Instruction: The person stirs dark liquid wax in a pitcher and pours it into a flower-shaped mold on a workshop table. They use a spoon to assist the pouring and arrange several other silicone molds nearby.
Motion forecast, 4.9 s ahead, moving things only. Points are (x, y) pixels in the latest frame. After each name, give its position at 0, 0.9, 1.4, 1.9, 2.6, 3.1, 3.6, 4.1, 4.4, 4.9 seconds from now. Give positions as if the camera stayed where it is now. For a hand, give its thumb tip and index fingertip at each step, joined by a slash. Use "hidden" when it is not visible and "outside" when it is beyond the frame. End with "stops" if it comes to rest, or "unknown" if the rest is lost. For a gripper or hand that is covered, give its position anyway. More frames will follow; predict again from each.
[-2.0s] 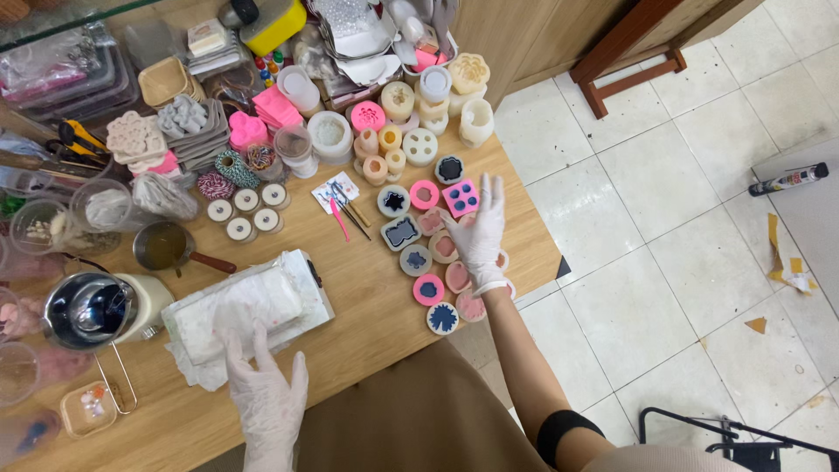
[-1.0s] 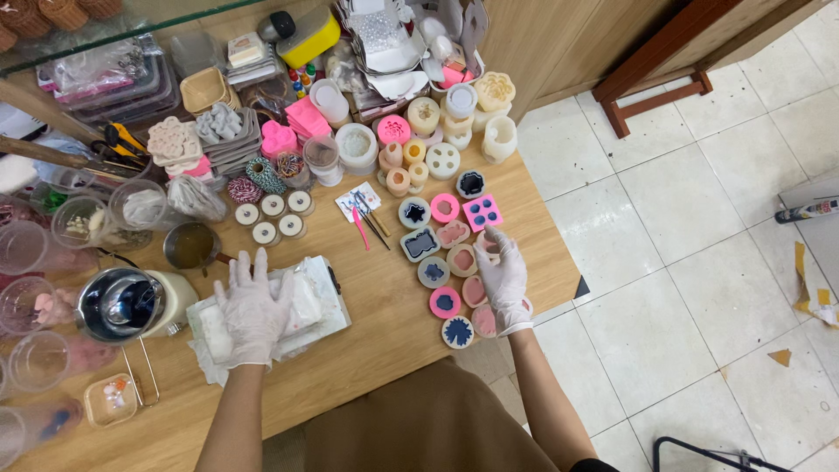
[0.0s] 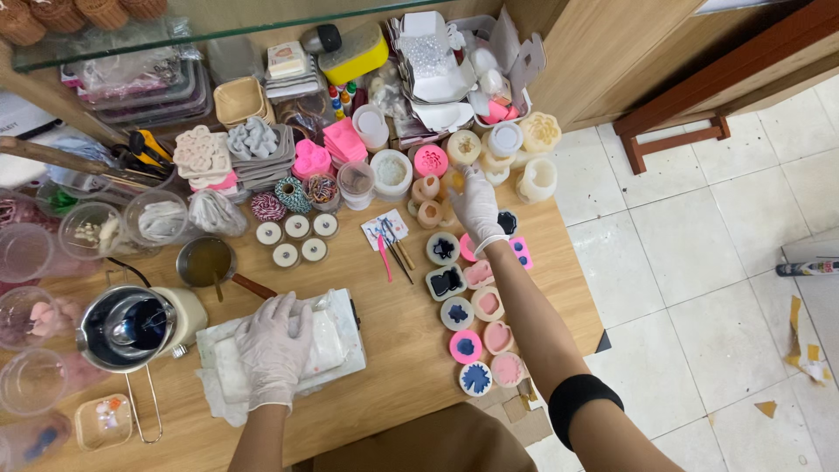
small yellow cylindrical mold: (452, 182) (478, 204) (470, 187) (445, 177) (445, 180) (450, 181) (457, 182) (450, 178) stops
left hand: (308, 311)/(290, 295) (305, 316)/(292, 304) (304, 316)/(293, 304) (304, 316)/(294, 307) (301, 314)/(295, 309) (300, 314)/(294, 313) (303, 314)/(292, 314) (304, 309)/(294, 312) (321, 305)/(307, 307) (310, 307)/(302, 307)
right hand: (450, 191)/(459, 166) (477, 218)/(491, 196) (467, 202)/(482, 173) (443, 191)/(446, 164) (437, 196)/(441, 175) (438, 199)/(442, 179) (450, 195)/(469, 162) (438, 300)/(438, 282) (384, 342)/(383, 316) (378, 332)/(381, 309)

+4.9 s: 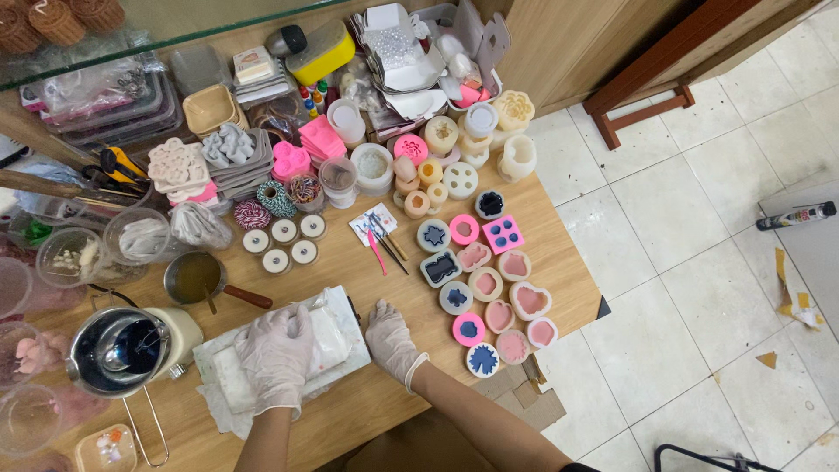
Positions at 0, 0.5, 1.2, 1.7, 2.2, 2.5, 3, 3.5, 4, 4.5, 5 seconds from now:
cream flower-shaped silicone mold: (513, 110) (513, 110) (513, 110) (513, 110) (513, 104) (525, 106) (448, 205) (373, 330) (267, 471) outside outside
left hand: (303, 310)/(296, 311) (313, 307)/(305, 312) (316, 307)/(303, 313) (302, 315)/(293, 313) (306, 312)/(294, 313) (300, 312)/(291, 313) (273, 305)/(265, 299) (291, 328)/(316, 290) (266, 434)/(273, 409) (230, 465)/(250, 446) (211, 460)/(234, 444)
right hand: (376, 331)/(376, 307) (385, 327)/(383, 311) (379, 338)/(388, 312) (458, 212)/(454, 201) (518, 112)/(525, 119) (548, 93)/(548, 95) (479, 188)/(470, 189) (413, 305)/(408, 298) outside outside outside

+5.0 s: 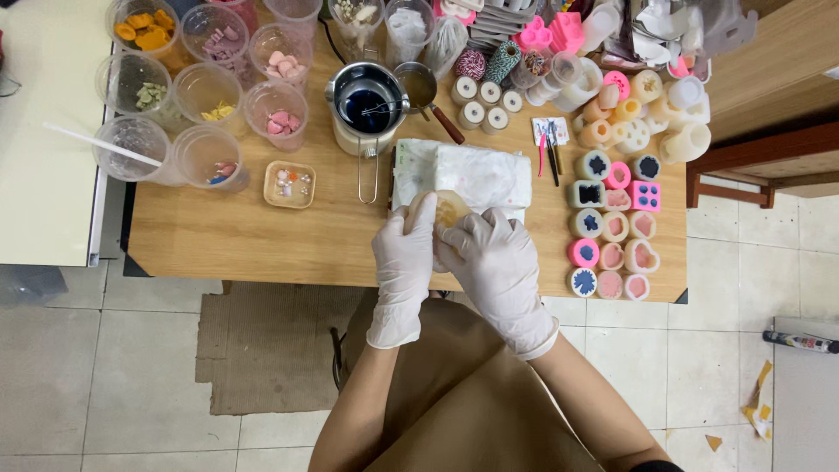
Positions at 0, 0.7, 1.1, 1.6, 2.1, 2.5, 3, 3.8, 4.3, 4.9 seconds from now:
cream flower-shaped silicone mold: (440, 218) (382, 209) (327, 196) (261, 231) (260, 243) (332, 193) (480, 193) (484, 186) stops
steel wax pitcher with wire handle: (367, 100) (367, 100) (367, 100) (367, 100) (367, 100) (367, 100) (367, 100) (371, 122) (402, 120) (401, 137)
small metal spoon: (375, 109) (375, 109) (375, 109) (375, 109) (375, 109) (375, 109) (375, 109) (375, 109) (375, 109) (397, 142)
left hand: (432, 197)/(432, 205) (369, 194)/(372, 196) (297, 191)/(303, 185) (223, 230)/(238, 224) (221, 246)/(237, 239) (296, 200)/(306, 190) (401, 241)/(399, 226) (339, 165)/(371, 174) (386, 188)/(389, 207) (395, 206)/(397, 225)
right hand: (440, 247)/(445, 232) (426, 200)/(419, 200) (405, 183)/(397, 187) (288, 19)/(296, 24) outside (393, 151)/(380, 131) (498, 192)/(495, 183) (592, 275)/(591, 255) (518, 210)/(524, 187) (424, 130)/(432, 112)

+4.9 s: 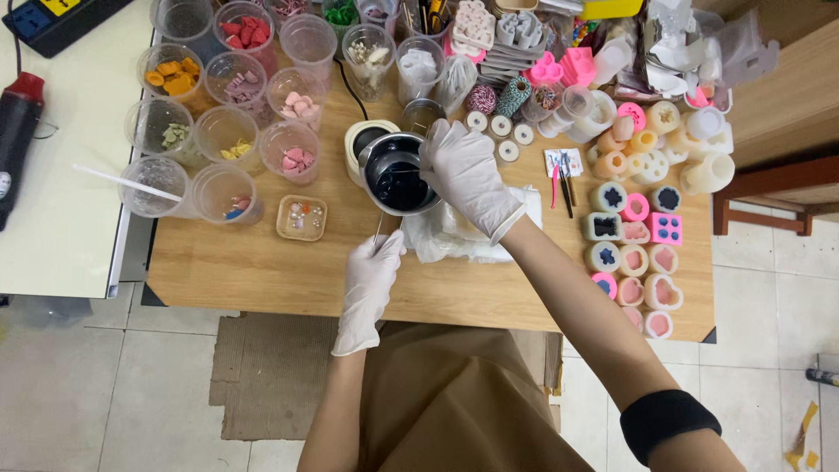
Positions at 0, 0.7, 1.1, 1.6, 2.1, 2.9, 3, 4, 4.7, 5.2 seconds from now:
steel wax pitcher with wire handle: (401, 174) (383, 133) (383, 136) stops
small metal spoon: (405, 172) (384, 142) (391, 140) (391, 134) (383, 144) (382, 138) (379, 149) (383, 141) (383, 146) (381, 150)
left hand: (399, 235)/(400, 253) (379, 180)/(379, 197) (377, 188)/(377, 207) (378, 187)/(378, 207) (376, 187)/(375, 207) (378, 190)/(378, 209) (378, 190)/(377, 210) (379, 192)/(378, 212) (377, 189)/(375, 210) (361, 185)/(330, 179)
right hand: (428, 164)/(434, 147) (382, 128)/(380, 120) (404, 117)/(407, 118) (403, 129)/(401, 121) (392, 127)/(385, 115) (394, 127)/(393, 119) (396, 129)/(395, 119) (401, 134)/(398, 120) (400, 126)/(399, 128) (406, 134)/(399, 139)

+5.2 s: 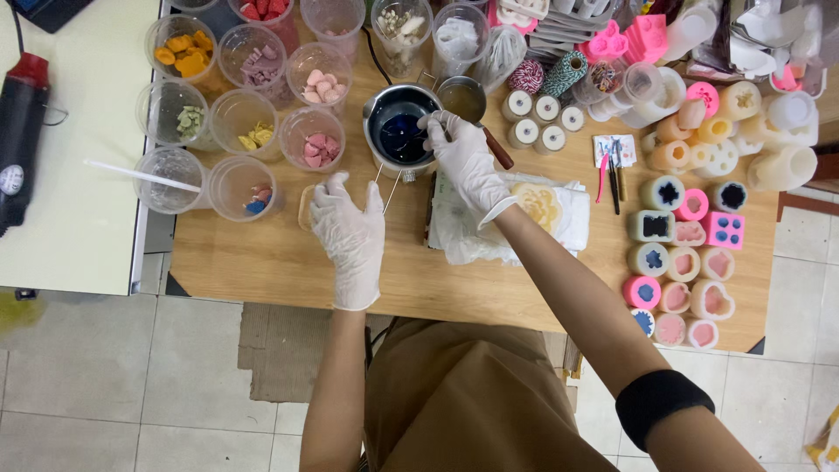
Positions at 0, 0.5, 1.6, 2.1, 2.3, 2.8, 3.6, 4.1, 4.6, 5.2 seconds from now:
black tweezers: (613, 186) (613, 186) (613, 186) (613, 186) (613, 166) (626, 151) (434, 124) (436, 121) (428, 116) (424, 111)
left hand: (378, 182)/(343, 176) (413, 204)/(416, 202) (420, 170)/(428, 171) (429, 171)/(434, 173) (424, 170)/(429, 175) (419, 173)/(426, 175) stops
right hand: (431, 123)/(423, 127) (424, 157)/(417, 153) (431, 178)/(432, 157) (632, 165)/(636, 162) (609, 182)/(616, 181) (623, 161)/(632, 163) (436, 129)/(440, 119) (436, 129)/(442, 119) (432, 125)/(438, 115) (438, 129)/(435, 114)

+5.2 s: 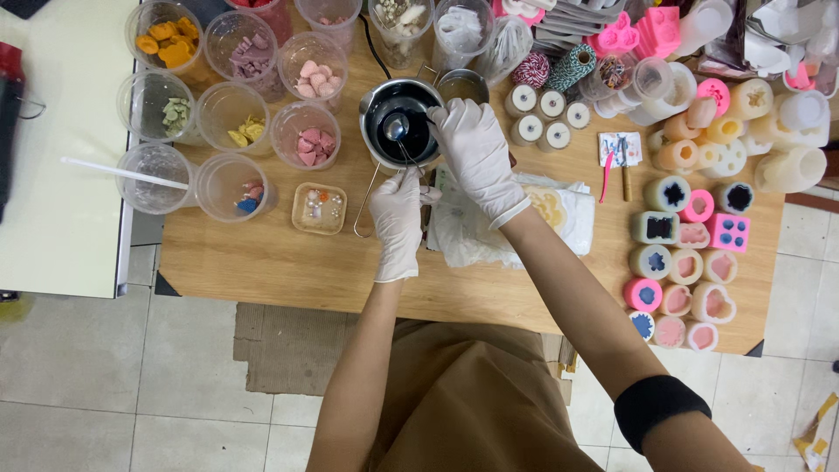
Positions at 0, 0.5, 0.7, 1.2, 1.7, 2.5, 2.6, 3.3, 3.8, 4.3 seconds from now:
small metal spoon: (396, 127) (396, 128) (396, 128) (398, 128) (405, 127) (413, 126) stops
black tweezers: (422, 111) (426, 132) (425, 132) (423, 133) (425, 117) (460, 111) (499, 104) (652, 139) (661, 136) (626, 161)
right hand: (436, 130)/(434, 114) (426, 135)/(438, 128) (423, 135)/(433, 130) (420, 138)/(432, 130) (433, 126)/(439, 115) (453, 118)/(462, 111) (495, 112)/(504, 105) (649, 146)/(657, 146) (653, 144)/(662, 143) (620, 179)/(628, 180)

